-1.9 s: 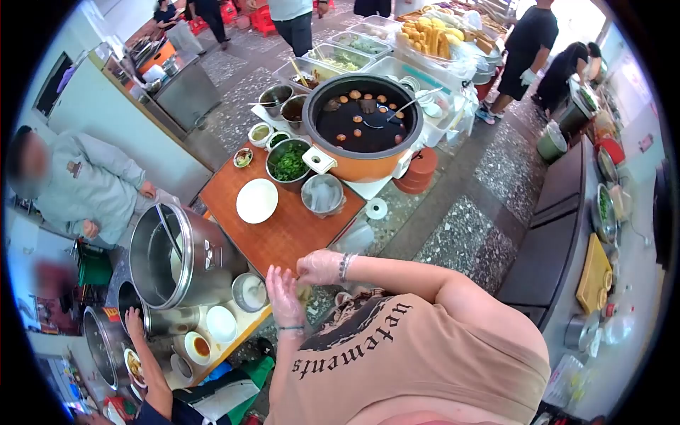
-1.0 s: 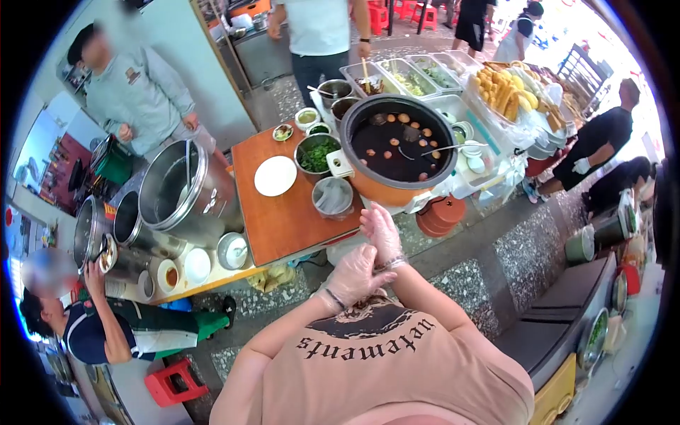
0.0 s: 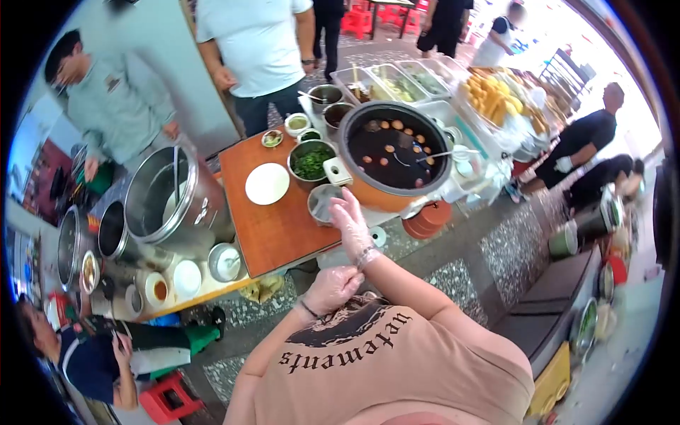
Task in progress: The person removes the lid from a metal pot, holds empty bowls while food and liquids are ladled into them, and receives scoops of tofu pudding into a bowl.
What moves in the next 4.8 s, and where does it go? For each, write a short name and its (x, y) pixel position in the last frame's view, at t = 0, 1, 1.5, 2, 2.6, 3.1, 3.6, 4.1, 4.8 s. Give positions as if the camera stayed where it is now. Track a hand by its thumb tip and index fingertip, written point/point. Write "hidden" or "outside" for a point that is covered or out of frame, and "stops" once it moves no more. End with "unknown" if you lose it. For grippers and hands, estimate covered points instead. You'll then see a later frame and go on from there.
left hand: (361, 279)/(356, 281) (259, 286)/(261, 303) (227, 286)/(236, 300) (252, 265)/(262, 271) (229, 278)/(239, 281) (226, 376)/(228, 376) (231, 379)/(226, 374) (203, 392)/(207, 392) (155, 387)/(147, 382)
right hand: (337, 207)/(344, 191) (276, 240)/(276, 220) (268, 236)/(273, 211) (280, 222)/(282, 197) (260, 219)/(254, 196) (218, 264)/(224, 259) (184, 243)/(187, 240) (145, 409)/(151, 402) outside

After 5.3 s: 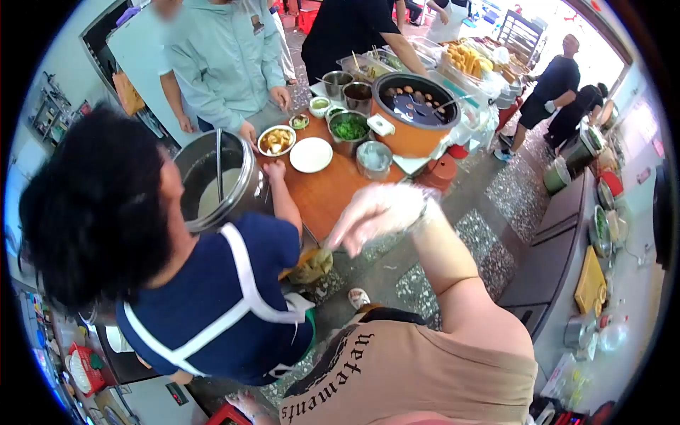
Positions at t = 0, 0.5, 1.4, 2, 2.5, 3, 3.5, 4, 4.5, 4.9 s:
white bowl: (115, 338) (115, 338) (115, 338) (115, 338) (115, 338) (114, 339) (103, 334) (96, 338) (92, 341) (78, 335)
flat metal ladle: (175, 320) (175, 320) (175, 320) (175, 320) (175, 320) (171, 313) (148, 301) (81, 279) (125, 295) (135, 303)
black ladle: (214, 283) (214, 283) (182, 315) (173, 302) (157, 303) (142, 304) stops
left hand: (241, 393)/(225, 393) (272, 389)/(258, 394) (218, 407)/(210, 392) (123, 335)/(122, 336) (131, 352)/(132, 359) (125, 350)/(128, 354) (103, 341)/(102, 343) (108, 350)/(108, 351) (107, 353)/(108, 353) (88, 352)/(91, 354)
right hand: (356, 245)/(335, 248) (307, 300)/(295, 310) (199, 309)/(201, 301) (195, 303)/(196, 298) (171, 302)/(168, 298) (175, 303)/(178, 299) (151, 300)/(152, 294) (87, 269)/(88, 264) (120, 275)/(121, 272) (130, 286)/(131, 281)

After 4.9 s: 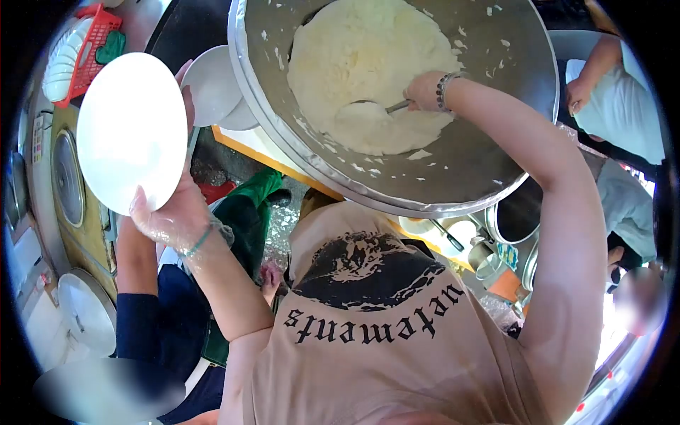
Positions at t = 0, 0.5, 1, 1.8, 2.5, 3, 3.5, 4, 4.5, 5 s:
white bowl: (132, 134) (127, 101) (317, 53) (258, 85) (198, 95) (90, 181) (271, 135) (341, 158) (473, 300) (494, 328)
flat metal ladle: (367, 113) (372, 98) (433, 26) (399, 79) (388, 124) (425, 45) hidden (566, 227) (440, 233) (473, 273)
left hand: (137, 187)/(132, 152) (91, 160)/(120, 120) (200, 54)/(258, 25) (130, 157)/(165, 108) (116, 184)/(144, 133) (92, 192)/(132, 118) (150, 134)/(215, 64) (129, 165)/(195, 87) unknown
right hand: (413, 108)/(419, 100) (455, 102)/(462, 94) (560, 74)/(566, 72) (450, 59)/(445, 54) (440, 105)/(434, 99) (548, 42)/(548, 40) unknown

